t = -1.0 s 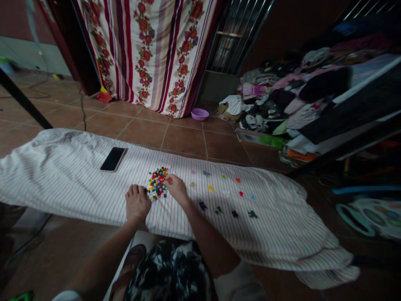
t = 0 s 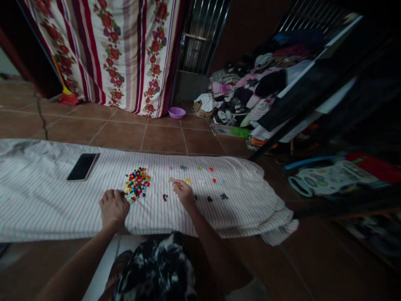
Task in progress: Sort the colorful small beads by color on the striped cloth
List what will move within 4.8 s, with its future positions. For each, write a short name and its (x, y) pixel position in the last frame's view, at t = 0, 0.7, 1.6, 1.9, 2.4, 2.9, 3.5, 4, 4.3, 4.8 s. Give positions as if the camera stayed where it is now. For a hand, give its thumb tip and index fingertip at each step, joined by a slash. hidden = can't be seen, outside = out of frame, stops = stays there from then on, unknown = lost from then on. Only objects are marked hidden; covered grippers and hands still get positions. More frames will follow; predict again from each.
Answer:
dark gray bead: (174, 182) (228, 194) (229, 196) (228, 196) (227, 195) (227, 195) hidden hidden hidden hidden
right hand: (175, 185)/(172, 183) (231, 195)/(227, 193) (231, 198)/(228, 193) (231, 198)/(229, 194) (231, 199)/(227, 194) (231, 199)/(227, 194) (233, 199)/(230, 195) (221, 183)/(220, 181) (178, 181)/(174, 180) (149, 194)/(143, 194)

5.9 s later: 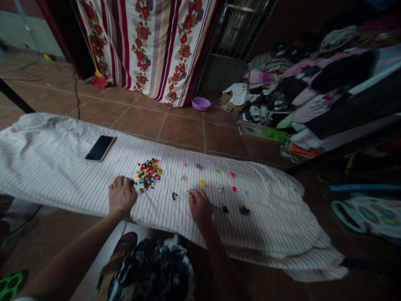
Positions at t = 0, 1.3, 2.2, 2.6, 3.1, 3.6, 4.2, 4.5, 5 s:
right hand: (192, 195)/(187, 193) (197, 203)/(191, 198) (151, 192)/(146, 188) (150, 190)/(146, 186) (149, 190)/(145, 187) (148, 190)/(146, 184) (149, 189)/(147, 184) (147, 189)/(147, 186) (149, 190)/(146, 188)

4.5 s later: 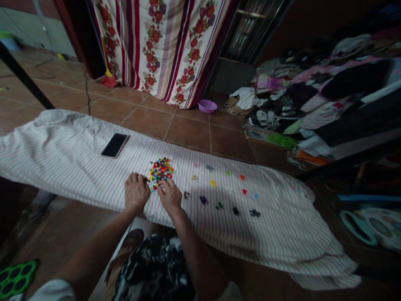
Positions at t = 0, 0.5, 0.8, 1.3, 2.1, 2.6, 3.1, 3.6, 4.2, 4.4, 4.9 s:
dark blue bead: hidden (159, 186) (161, 185) (190, 193) (202, 197) (200, 198) (202, 198) hidden hidden hidden hidden
right hand: (159, 187)/(159, 184) (162, 188)/(159, 186) (164, 187)/(160, 183) (194, 196)/(188, 192) (205, 201)/(201, 196) (202, 202)/(200, 194) (203, 201)/(200, 195) (207, 204)/(205, 198) (166, 194)/(162, 188) (162, 190)/(160, 185) (163, 190)/(162, 189)

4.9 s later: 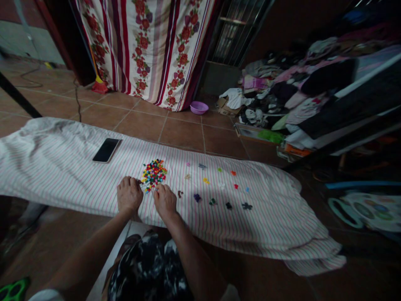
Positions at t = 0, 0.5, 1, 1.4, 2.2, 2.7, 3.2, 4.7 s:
light gray bead: (155, 188) (157, 189) (197, 170) (207, 168) (204, 166) (203, 165) (203, 165) hidden
right hand: (157, 191)/(156, 190) (158, 192)/(156, 191) (196, 172)/(195, 170) (209, 171)/(207, 170) (201, 170)/(202, 163) (199, 168)/(200, 164) (200, 167)/(201, 163) (165, 171)/(162, 171)

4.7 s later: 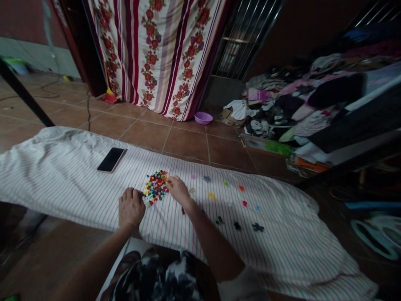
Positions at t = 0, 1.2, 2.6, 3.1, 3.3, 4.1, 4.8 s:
lime green bead: (167, 181) (184, 195) (227, 184) (227, 184) (228, 184) (227, 184) hidden
right hand: (168, 183)/(165, 183) (184, 198)/(181, 196) (231, 185)/(225, 184) (230, 186)/(225, 183) (231, 187)/(225, 183) (232, 184)/(226, 181) (175, 187)/(168, 186)

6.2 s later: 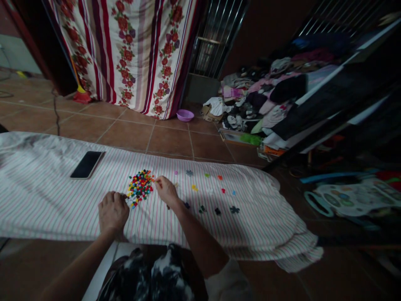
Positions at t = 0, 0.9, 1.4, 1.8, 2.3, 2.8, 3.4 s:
lime green bead: (154, 180) (211, 171) (208, 174) hidden hidden hidden hidden
right hand: (158, 183)/(155, 182) (213, 174)/(209, 172) (211, 176)/(205, 173) unknown

